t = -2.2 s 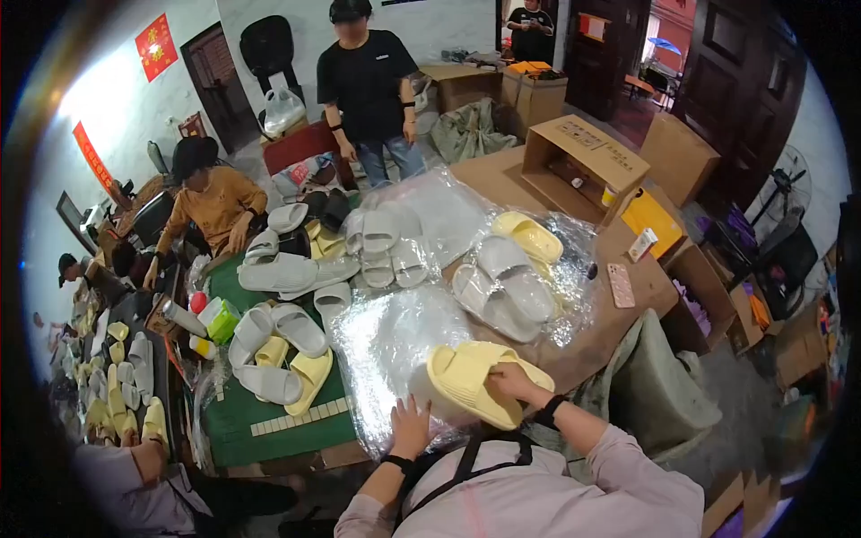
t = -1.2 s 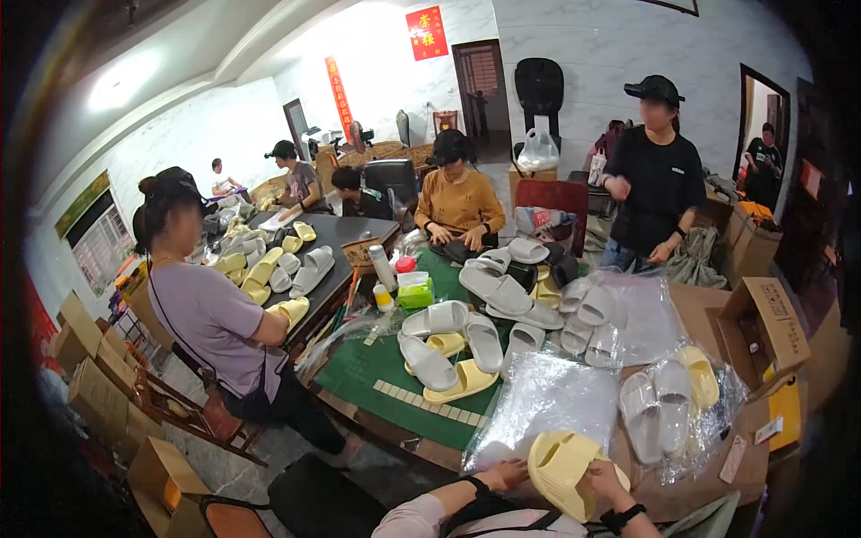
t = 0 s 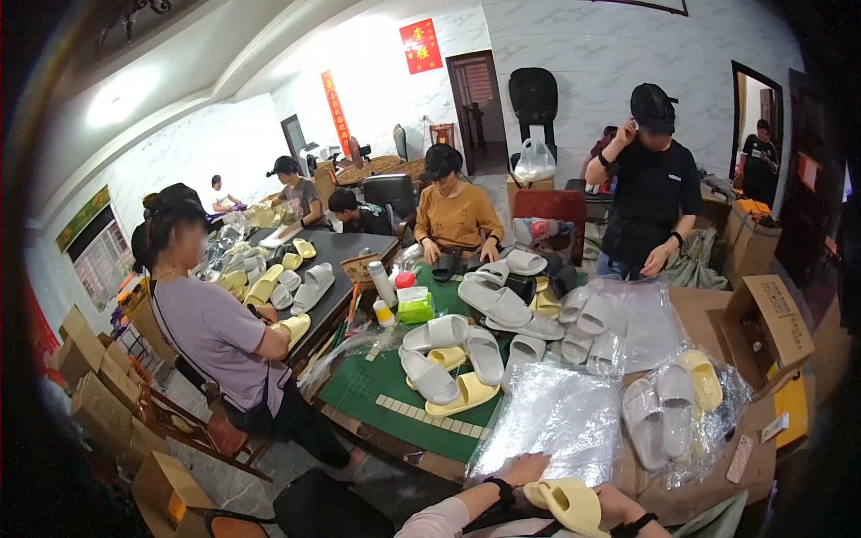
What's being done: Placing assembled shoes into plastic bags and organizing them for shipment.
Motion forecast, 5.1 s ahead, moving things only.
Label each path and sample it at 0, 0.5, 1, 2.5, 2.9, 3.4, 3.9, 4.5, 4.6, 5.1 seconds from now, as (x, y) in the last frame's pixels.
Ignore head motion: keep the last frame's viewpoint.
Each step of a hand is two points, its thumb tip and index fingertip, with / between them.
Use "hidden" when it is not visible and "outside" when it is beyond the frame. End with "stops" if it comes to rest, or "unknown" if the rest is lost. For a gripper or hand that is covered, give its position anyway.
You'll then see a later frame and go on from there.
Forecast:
pair of yellow slippers: (568, 504) (595, 482) (606, 480) (626, 458) (667, 458) (634, 482) (589, 492) (622, 475) (619, 466) (602, 432)
clear plastic bag: (554, 420) (554, 420) (554, 420) (544, 427) (553, 431) (550, 429) (554, 424) (565, 424) (566, 422) (581, 428)
left hand: (548, 467)/(550, 457) (558, 448)/(557, 443) (567, 464)/(576, 442) (536, 443)/(533, 438) (539, 483)/(538, 461) (528, 478)/(538, 462) (539, 454)/(544, 444) (561, 461)/(570, 448) (564, 466)/(576, 453) (567, 494)/(583, 485)
right hand: (582, 503)/(578, 502) (597, 480)/(594, 474) (582, 494)/(583, 485) (603, 478)/(603, 475) (642, 488)/(645, 485) (611, 498)/(607, 496) (567, 500)/(562, 499) (582, 489)/(582, 483) (579, 483)/(582, 473) (570, 453)/(573, 443)

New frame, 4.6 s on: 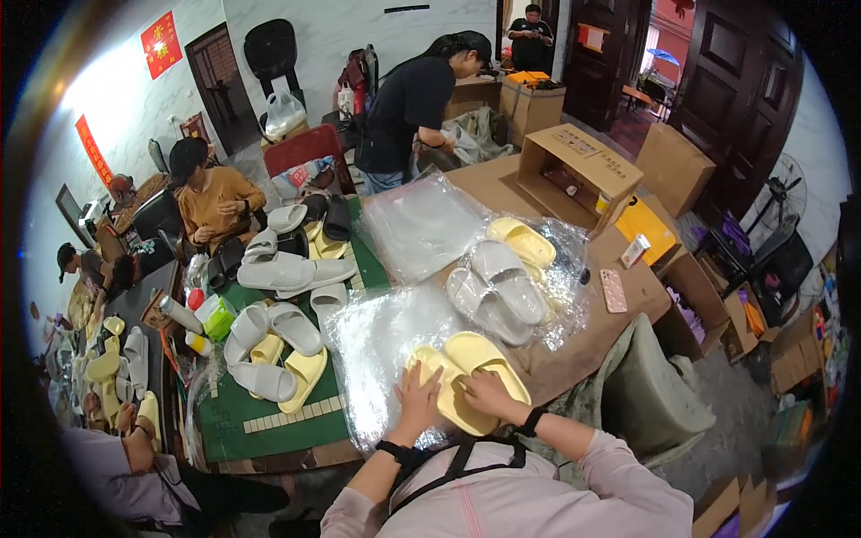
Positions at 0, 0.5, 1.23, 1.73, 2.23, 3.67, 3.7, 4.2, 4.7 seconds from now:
pair of yellow slippers: (467, 381) (428, 354) (451, 316) (524, 222) (550, 239) stops
clear plastic bag: (398, 352) (410, 356) (447, 323) (525, 231) (555, 243) stops
pair of grey slippers: (280, 354) (280, 354) (280, 354) (280, 354) (280, 354) (283, 338) (286, 333) (308, 344) (400, 377)
left hand: (437, 386)/(440, 369) (455, 414)/(465, 398) (426, 378)/(417, 352) (426, 423)/(422, 405) (419, 426)/(419, 412) (272, 339)/(274, 339) (285, 330)/(287, 329) (303, 361)/(308, 356) (399, 380)/(400, 383)
right hand: (465, 393)/(461, 382) (436, 370)/(432, 360) (490, 324)/(483, 311) (550, 262)/(545, 243) (423, 408)/(411, 391) (418, 415)/(419, 400) (428, 413)/(428, 398) (391, 428)/(391, 401) (427, 431)/(424, 428)

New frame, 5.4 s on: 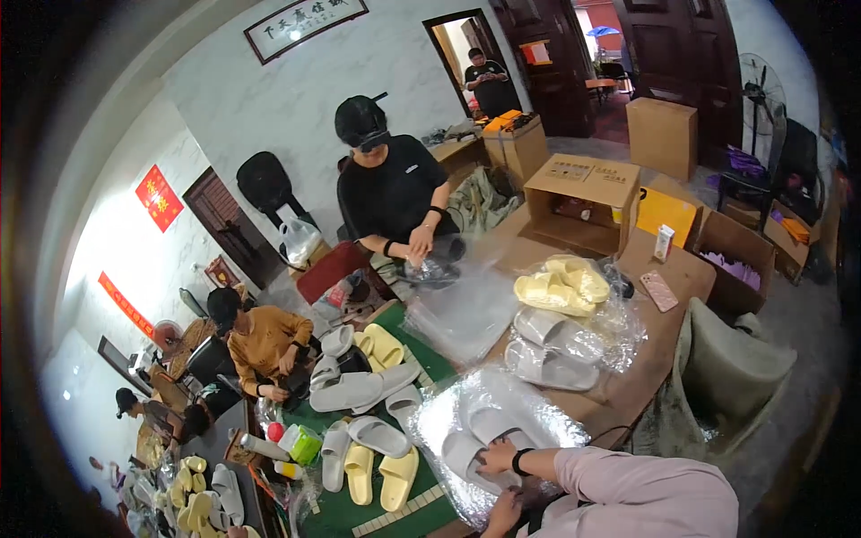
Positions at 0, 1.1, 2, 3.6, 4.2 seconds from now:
pair of grey slippers: (487, 445) (562, 450) (580, 476) (569, 474) (574, 471)
left hand: (517, 498)/(517, 489) (523, 500)/(511, 474) (497, 477)/(507, 477) (510, 477)/(505, 472) (481, 469)/(476, 467)
right hand: (478, 473)/(482, 457) (558, 457)/(553, 447) (561, 478)/(555, 483) (558, 467)/(553, 474) (571, 466)/(571, 468)

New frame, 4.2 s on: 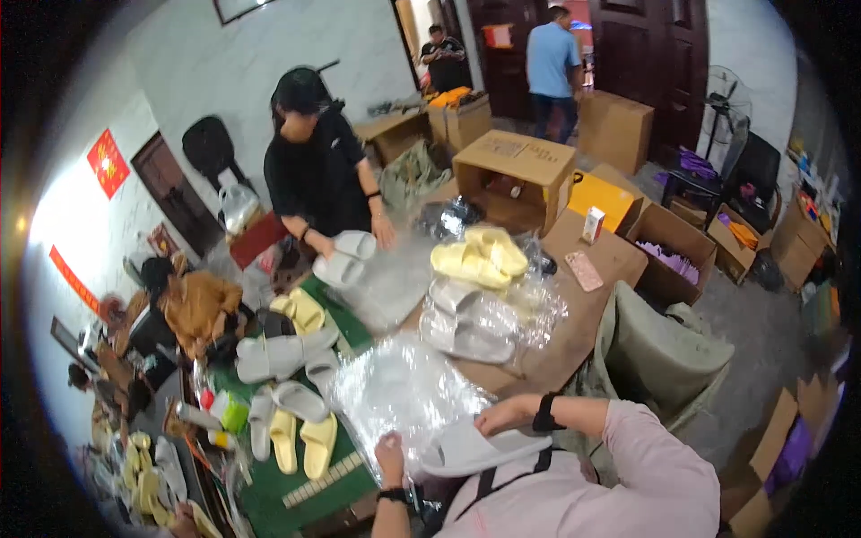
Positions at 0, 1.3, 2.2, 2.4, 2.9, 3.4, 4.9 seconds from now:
pair of grey slippers: (484, 443) (486, 430) (448, 434) (444, 428) (433, 411) (403, 405) (394, 433)
clear plastic bag: (404, 401) (402, 402) (405, 400) (409, 402) (409, 408) (399, 404) (388, 435)
left hand: (398, 438)/(394, 436) (400, 430)/(400, 430) (398, 438)/(404, 434) (401, 443)/(407, 441) (415, 454)/(423, 454) (407, 445)/(410, 440) (298, 453)/(298, 455)
right hand: (484, 438)/(485, 441) (474, 431)/(477, 430) (445, 445)/(452, 437) (439, 438)/(444, 432) (424, 418)/(430, 407) (430, 472)/(409, 450) (425, 444)/(421, 428)

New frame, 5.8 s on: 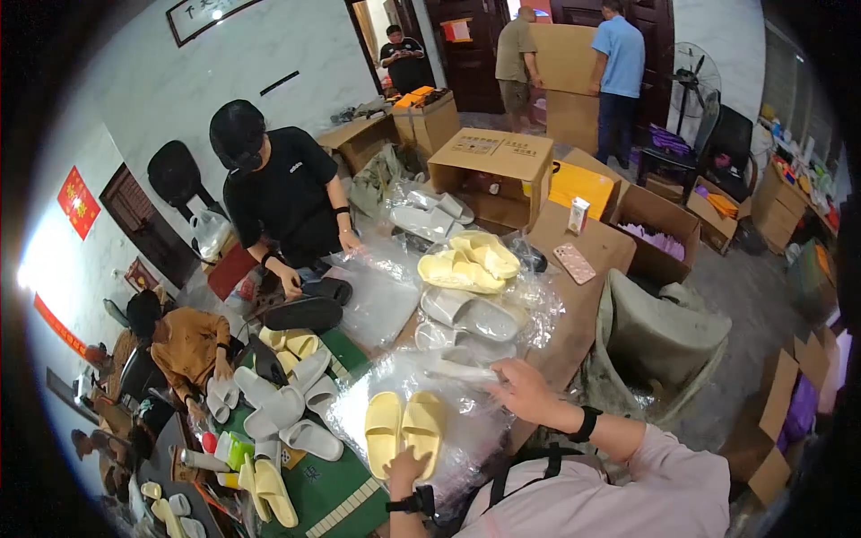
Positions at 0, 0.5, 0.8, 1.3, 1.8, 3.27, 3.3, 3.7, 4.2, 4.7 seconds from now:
pair of yellow slippers: (467, 262) (467, 262) (467, 262) (465, 263) (466, 266) (435, 388) (434, 389) (434, 388) (437, 395) (428, 388)
clear plastic bag: (472, 265) (472, 265) (472, 265) (469, 265) (473, 268) (438, 394) (438, 396) (438, 394) (441, 403) (428, 398)
pair of grey slippers: (464, 366) (440, 395) (433, 408) (441, 407) (442, 409) hidden hidden hidden hidden hidden
clear plastic bag: (460, 377) (443, 401) (438, 415) (445, 413) (445, 415) hidden hidden hidden hidden hidden
pair of yellow slippers: (404, 433) (384, 441) stops
left hand: (431, 454)/(414, 451) (444, 429)/(456, 421) (432, 442)/(446, 434) (439, 448)/(447, 441) (444, 449)/(451, 446) (438, 445)/(436, 436) (438, 447)/(437, 437) (419, 450)/(435, 438) (433, 451)/(438, 448) (415, 453)/(415, 450)
right hand: (490, 387)/(495, 369) (469, 438)/(451, 427) (456, 421)/(441, 405) (483, 281)/(495, 234) (486, 279)/(497, 284) (425, 447)/(426, 447) (426, 448)/(427, 449) (436, 467)/(422, 450) (472, 478)/(454, 477) (458, 432)/(446, 423)

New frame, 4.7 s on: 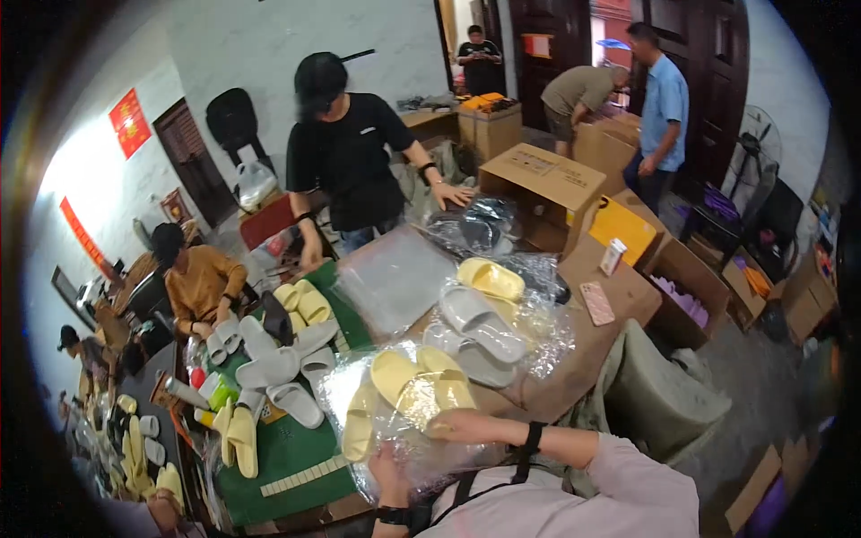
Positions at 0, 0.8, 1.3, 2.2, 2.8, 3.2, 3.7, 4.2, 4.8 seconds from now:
pair of yellow slippers: (422, 386) (425, 387) (430, 391) (402, 372) (444, 358) (437, 365) (435, 383) (430, 391) (440, 387)
clear plastic bag: (420, 395) (422, 398) (426, 399) (399, 381) (440, 364) (434, 371) (431, 390) (425, 398) (437, 394)
bagged pair of grey slippers: (476, 334) (476, 332) (446, 349) (451, 373) (496, 365) (487, 368) (480, 384) stops
bagged pair of yellow slippers: (490, 281) (490, 281) (490, 281) (490, 294) (435, 311) (419, 319) (408, 333) (404, 342) (412, 333)
bagged pair of black slippers: (541, 278) (541, 278) (541, 278) (541, 278) (541, 278) (541, 278) (541, 278) (532, 279) (483, 240)
left hand: (390, 444)/(391, 442) (376, 435)/(386, 437) (372, 415)/(395, 413) (394, 434)/(398, 432) (402, 399)/(400, 387) (393, 402)/(398, 392) (396, 422)/(394, 413) (396, 437)/(393, 433) (401, 416)/(389, 408)
right hand: (437, 436)/(428, 424) (509, 329)/(510, 329) (410, 441)/(401, 431) (522, 304)/(532, 303) (397, 400)/(388, 396) (408, 415)/(399, 394) (511, 308)/(527, 281) (541, 306)/(540, 306) (535, 244)/(536, 240)

